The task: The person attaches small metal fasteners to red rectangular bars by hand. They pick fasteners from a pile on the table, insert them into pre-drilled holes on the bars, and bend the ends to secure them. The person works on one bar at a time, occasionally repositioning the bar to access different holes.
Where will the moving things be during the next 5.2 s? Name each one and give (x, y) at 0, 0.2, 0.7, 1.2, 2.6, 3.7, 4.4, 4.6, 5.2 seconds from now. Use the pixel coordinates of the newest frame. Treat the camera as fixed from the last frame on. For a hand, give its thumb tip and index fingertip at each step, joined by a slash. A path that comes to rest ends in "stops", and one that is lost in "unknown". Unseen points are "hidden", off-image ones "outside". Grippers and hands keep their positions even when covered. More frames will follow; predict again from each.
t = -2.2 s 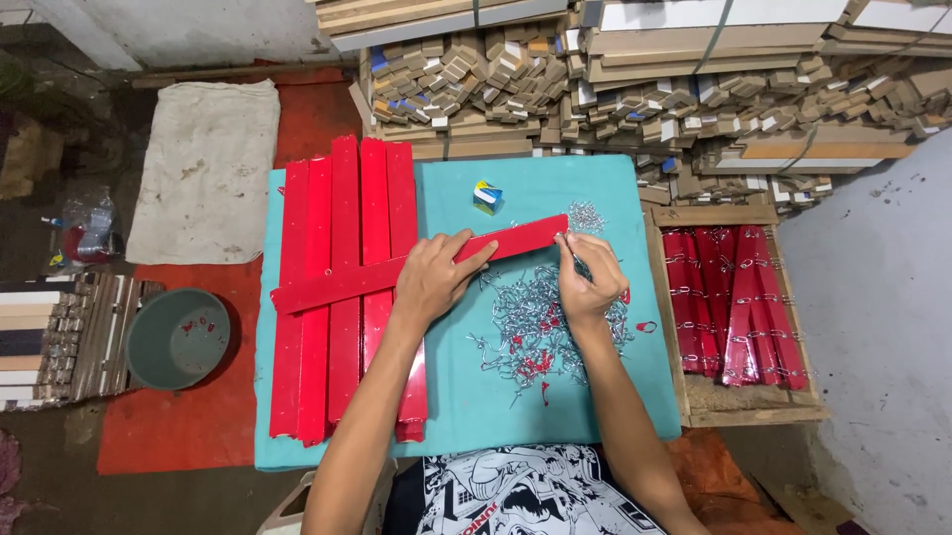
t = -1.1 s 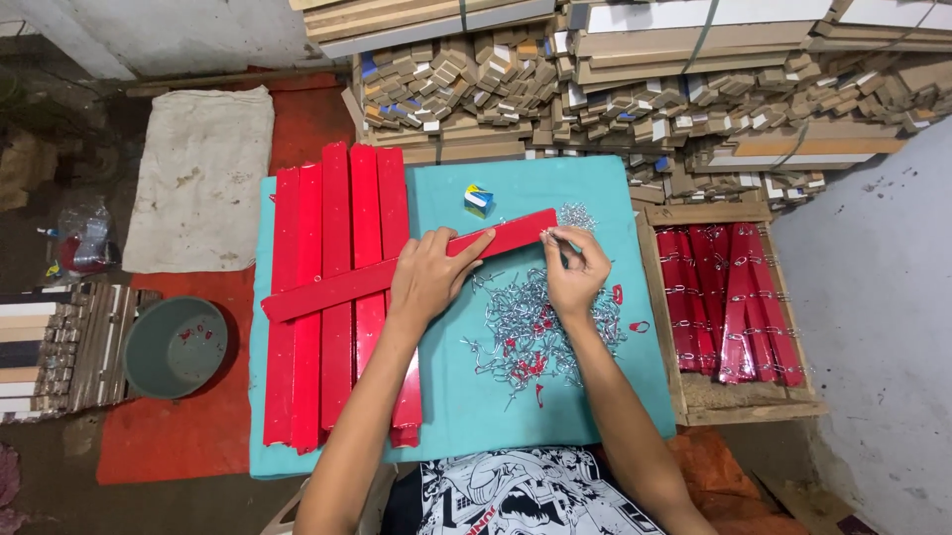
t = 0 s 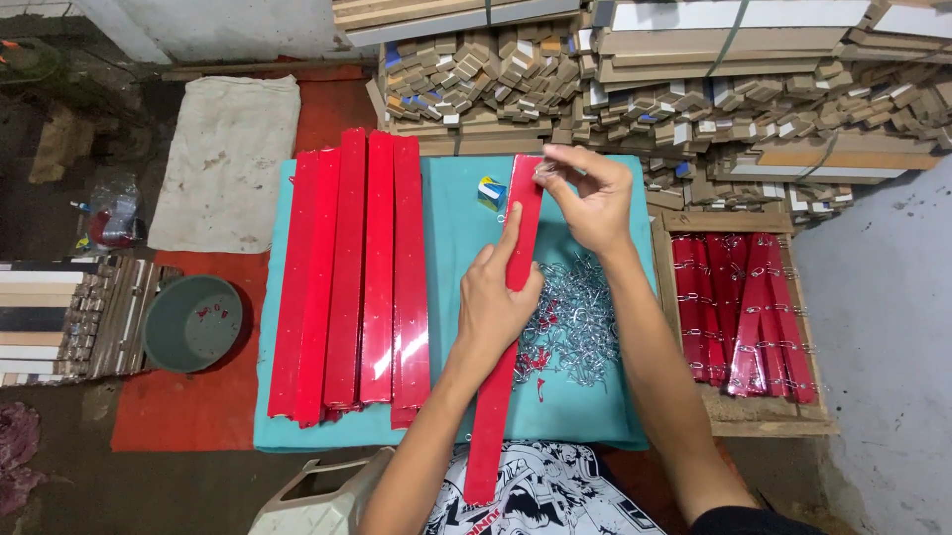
red rectangular bar: (503, 324) (506, 323) (515, 322) (523, 321) (503, 310) (514, 314) stops
small metal hook fastener: (544, 172) (540, 171) (538, 176) (547, 178) (501, 169) (518, 174) (521, 171) stops
small metal hook fastener: hidden hidden hidden hidden hidden (569, 232) (561, 222) (545, 221) (538, 226)
left hand: (533, 267)/(518, 205) (530, 264)/(515, 201) (534, 265)/(513, 204) (545, 267)/(521, 206) (517, 300)/(483, 246) (534, 305)/(494, 250) stops
right hand: (534, 174)/(542, 152) (533, 170)/(539, 151) (531, 173)/(533, 161) (538, 179)/(546, 163) (592, 263)/(588, 260) (565, 240)/(573, 235) (553, 232)/(574, 206) (545, 227)/(551, 203) (537, 229)/(547, 208)

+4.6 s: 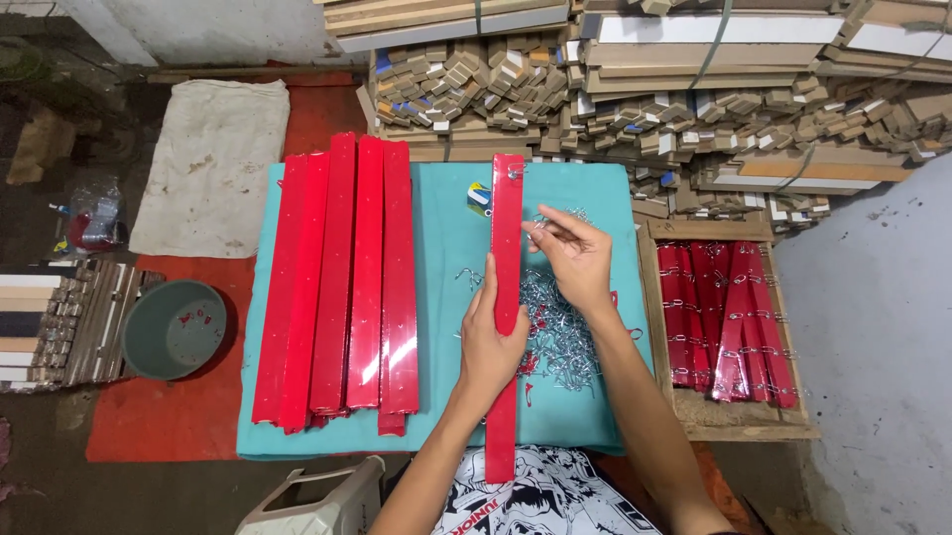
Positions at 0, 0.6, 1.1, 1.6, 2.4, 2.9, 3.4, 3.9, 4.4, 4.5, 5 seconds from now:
red rectangular bar: (504, 315) (502, 318) (500, 319) (498, 325) (525, 278) (530, 289) (516, 283) (517, 285) stops
small metal hook fastener: (513, 174) (513, 177) (510, 179) (508, 185) (550, 135) (547, 150) (522, 136) stops
small metal hook fastener: (533, 226) (525, 231) (517, 237) (505, 248) (541, 204) (541, 211) (520, 205) stops
left hand: (525, 307)/(489, 251) (521, 311)/(487, 253) (517, 314)/(486, 258) (515, 323)/(484, 266) (533, 341)/(506, 280) (543, 349)/(513, 284) (530, 348)/(496, 286) (529, 353)/(496, 286) stops
right hand: (532, 232)/(538, 209) (524, 234)/(535, 214) (512, 241)/(520, 223) (500, 248)/(503, 238) (540, 212)/(554, 187) (544, 226)/(551, 202) (592, 251)/(592, 239) (574, 263)/(560, 254) (563, 240)/(567, 228) (556, 245)/(562, 239) (558, 248)/(572, 244)

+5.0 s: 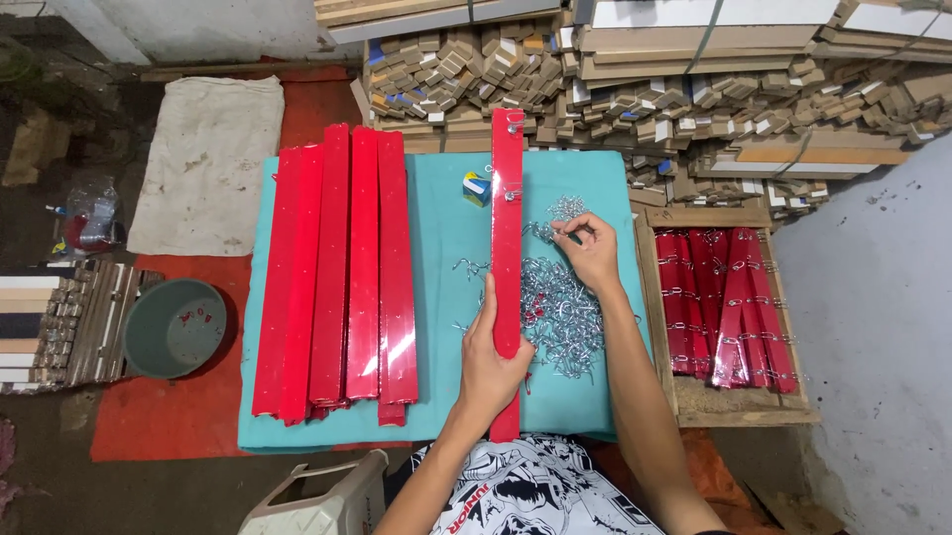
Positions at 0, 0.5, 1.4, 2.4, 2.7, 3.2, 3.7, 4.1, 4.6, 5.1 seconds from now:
red rectangular bar: (506, 275) (495, 269) (494, 272) (495, 270) (496, 268) (497, 269) (493, 268) (493, 271) (482, 260) (490, 259)
small metal hook fastener: (513, 128) (495, 125) (496, 127) (500, 125) (505, 125) (505, 128) (497, 125) (498, 125) (482, 109) (496, 110)
small metal hook fastener: (512, 196) (496, 192) (497, 193) (499, 191) (502, 189) (503, 190) (497, 187) (497, 190) (483, 178) (495, 179)
small metal hook fastener: hidden hidden hidden (570, 271) (569, 274) (567, 260) (573, 269) (573, 275) (561, 255) (522, 240)
left hand: (520, 340)/(488, 276) (513, 334)/(476, 272) (512, 335)/(476, 273) (512, 331)/(479, 270) (514, 331)/(480, 268) (511, 332)/(479, 269) (510, 330)/(476, 266) (511, 332)/(473, 267) (498, 326)/(464, 261) (506, 325)/(471, 258)
right hand: (554, 236)/(568, 230) (571, 246)/(578, 232) (570, 277)/(562, 260) (565, 275)/(574, 282) (568, 275)/(580, 281) (591, 253)/(600, 247) (568, 270)/(573, 275) (562, 282)/(576, 263) (561, 258)/(573, 253) (523, 246)/(531, 234)

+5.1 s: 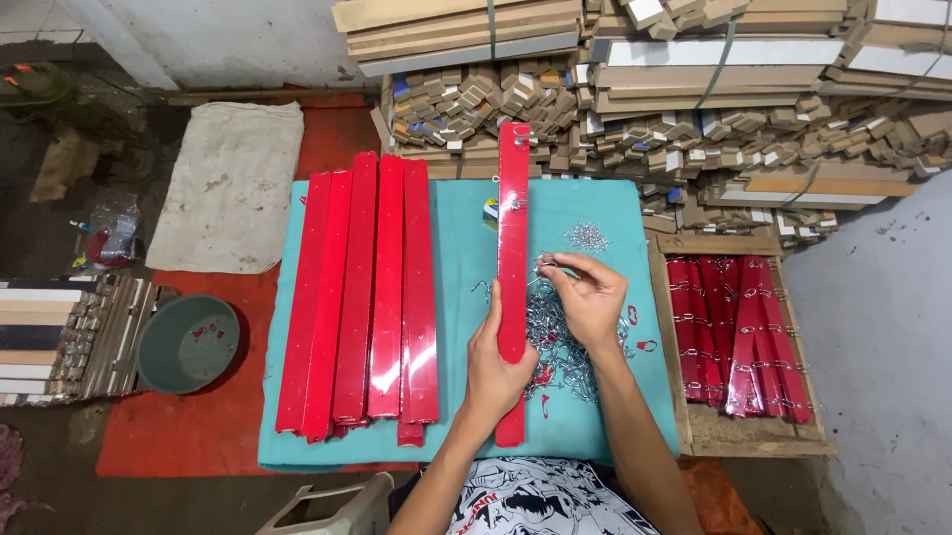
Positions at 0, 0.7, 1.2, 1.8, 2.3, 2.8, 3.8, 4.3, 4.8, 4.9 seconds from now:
small metal hook fastener: (521, 141) (520, 142) (515, 146) (508, 144) (503, 149) (511, 137) (516, 141) (532, 126) (517, 115) (517, 118)
small metal hook fastener: (518, 205) (517, 204) (514, 207) (508, 201) (503, 206) (511, 201) (512, 202) (526, 191) (514, 184) (515, 187)
small metal hook fastener: (543, 263) (528, 268) (523, 270) (510, 271) (507, 267) (514, 273) (515, 273) (521, 266) (512, 259) (511, 261)
left hand: (527, 345)/(494, 279) (526, 345)/(494, 280) (525, 351)/(488, 285) (521, 346)/(487, 282) (524, 349)/(487, 297) (532, 339)/(495, 288) (520, 320)/(488, 279) (530, 327)/(500, 275) (533, 318)/(495, 268) (532, 316)/(494, 267)
right hand: (544, 269)/(552, 257) (528, 273)/(533, 265) (523, 273)/(525, 268) (517, 273)/(510, 276) (511, 268)/(507, 268) (520, 272)/(514, 275) (517, 276)/(519, 278) (521, 268)/(519, 273) (545, 250)/(547, 245) (545, 242)/(548, 224)

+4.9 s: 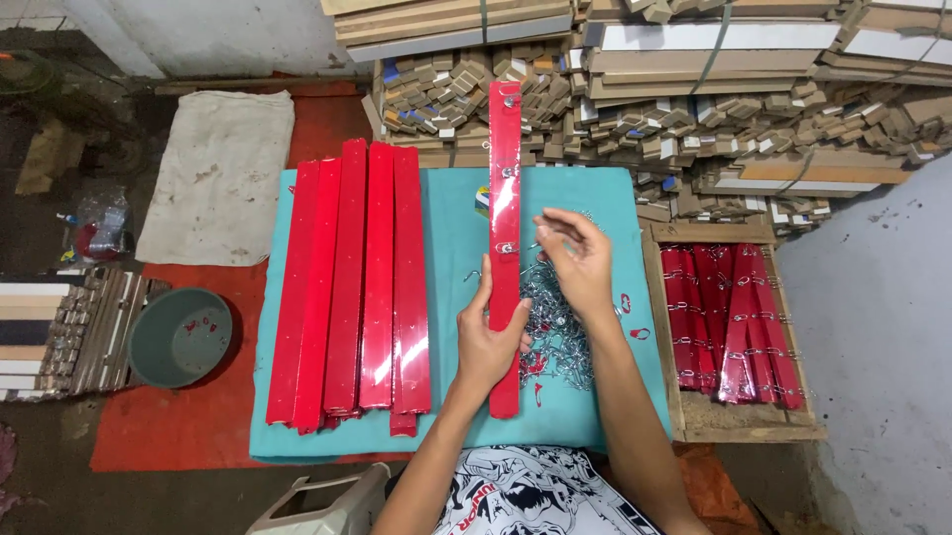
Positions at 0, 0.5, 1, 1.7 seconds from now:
red rectangular bar: (504, 251) (543, 211) (522, 199) (502, 199)
small metal hook fastener: (510, 101) (586, 82) (550, 75) (524, 82)
small metal hook fastener: (509, 172) (566, 153) (539, 141) (514, 143)
small metal hook fastener: (506, 248) (544, 229) (524, 212) (504, 211)
left hand: (527, 304)/(488, 254) (532, 321)/(508, 271) (525, 310)/(497, 262) (509, 303)/(476, 255)
right hand: (540, 228)/(542, 210) (538, 203)/(539, 188) (579, 214)/(572, 203) (572, 260)/(569, 238)

